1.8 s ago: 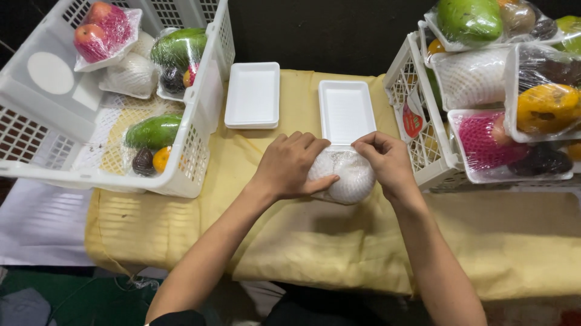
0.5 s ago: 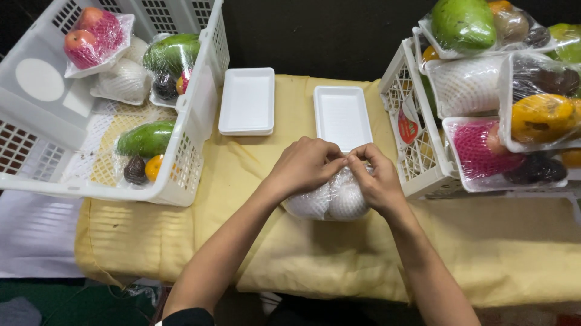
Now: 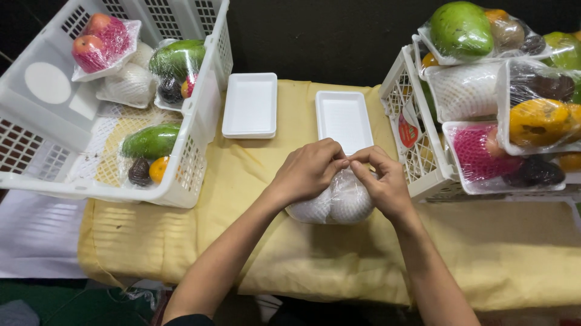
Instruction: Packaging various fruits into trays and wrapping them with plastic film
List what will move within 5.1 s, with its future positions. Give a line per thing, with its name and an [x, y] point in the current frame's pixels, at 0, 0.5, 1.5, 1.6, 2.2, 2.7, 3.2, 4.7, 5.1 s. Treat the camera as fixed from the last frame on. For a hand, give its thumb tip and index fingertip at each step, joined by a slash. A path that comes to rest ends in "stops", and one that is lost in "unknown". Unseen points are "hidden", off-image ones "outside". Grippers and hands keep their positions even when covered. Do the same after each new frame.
left hand: [342, 163]/[339, 165] [348, 170]/[345, 165] [333, 173]/[330, 171] [334, 175]/[329, 173] [334, 173]/[331, 170] [333, 179]/[328, 169] [329, 179]/[320, 179] [329, 193]/[321, 189] [327, 177]/[315, 182]
right hand: [351, 162]/[347, 161] [354, 163]/[352, 162] [356, 169]/[353, 167] [358, 169]/[355, 169] [360, 175]/[357, 163] [363, 162]/[363, 164] [364, 167]/[363, 169] stops

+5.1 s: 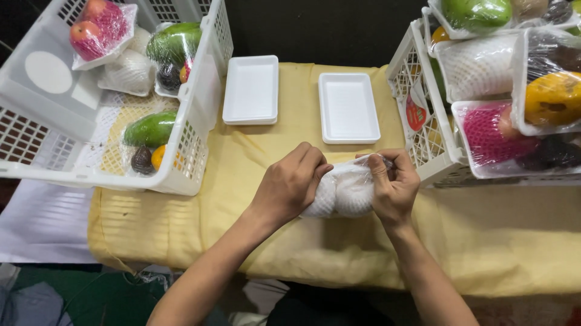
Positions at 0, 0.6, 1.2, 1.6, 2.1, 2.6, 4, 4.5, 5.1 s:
left hand: [329, 165]/[317, 170] [326, 157]/[316, 161] [319, 162]/[314, 165] [318, 163]/[313, 165] [318, 161]/[313, 164] [318, 163]/[313, 165] [320, 164]/[323, 167] [341, 184]/[344, 164] [340, 174]/[329, 173]
right hand: [370, 153]/[372, 157] [373, 153]/[374, 155] [364, 156]/[364, 160] [365, 159]/[363, 161] [372, 158]/[370, 162] [367, 160]/[366, 164] [368, 166]/[352, 151] [370, 166]/[355, 148] [363, 169]/[356, 154]

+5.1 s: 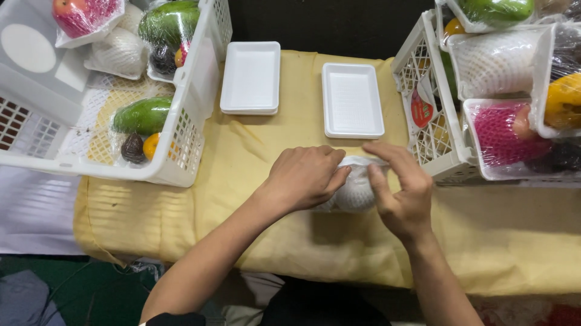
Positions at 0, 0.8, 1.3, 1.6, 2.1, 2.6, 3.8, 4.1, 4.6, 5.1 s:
plastic-wrapped tray of two fruits in white foam nets: [340, 185] [334, 181] [331, 181] [326, 182] [329, 180] [328, 181] [351, 161] [346, 163] [343, 178] [338, 185]
left hand: [345, 169]/[333, 167] [305, 154]/[298, 155] [296, 145]/[290, 146] [298, 148]/[292, 154] [296, 149]/[318, 149] [296, 151]/[311, 155] [338, 198]/[323, 161] [329, 195]/[322, 163] [310, 200]/[317, 178] [302, 201]/[316, 185]
right hand: [370, 165]/[364, 148] [355, 166]/[349, 154] [357, 168]/[349, 159] [358, 168]/[346, 156] [353, 173]/[331, 151] [331, 175]/[318, 157] [382, 162]/[357, 140] [420, 164]/[363, 133] [397, 149]/[381, 149] [377, 165]/[372, 162]

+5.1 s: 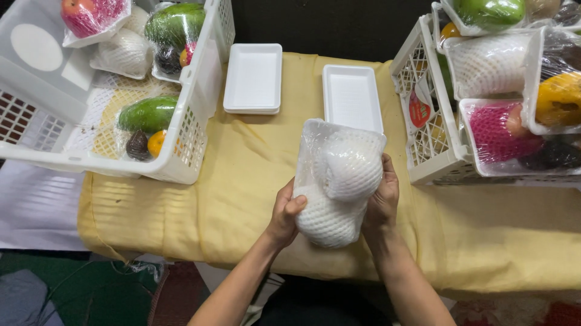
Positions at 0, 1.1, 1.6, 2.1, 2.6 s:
plastic-wrapped tray of two fruits in white foam nets: [339, 181] [337, 184] [337, 190] [345, 191] [340, 181]
left hand: [304, 196]/[317, 181] [297, 193]/[321, 178] [290, 198]/[319, 183] [308, 207]/[322, 180] [322, 209]/[311, 186]
right hand: [376, 162]/[372, 159] [379, 175]/[387, 158] [386, 169]/[395, 165] [379, 174]/[380, 169] [401, 173]/[348, 163]

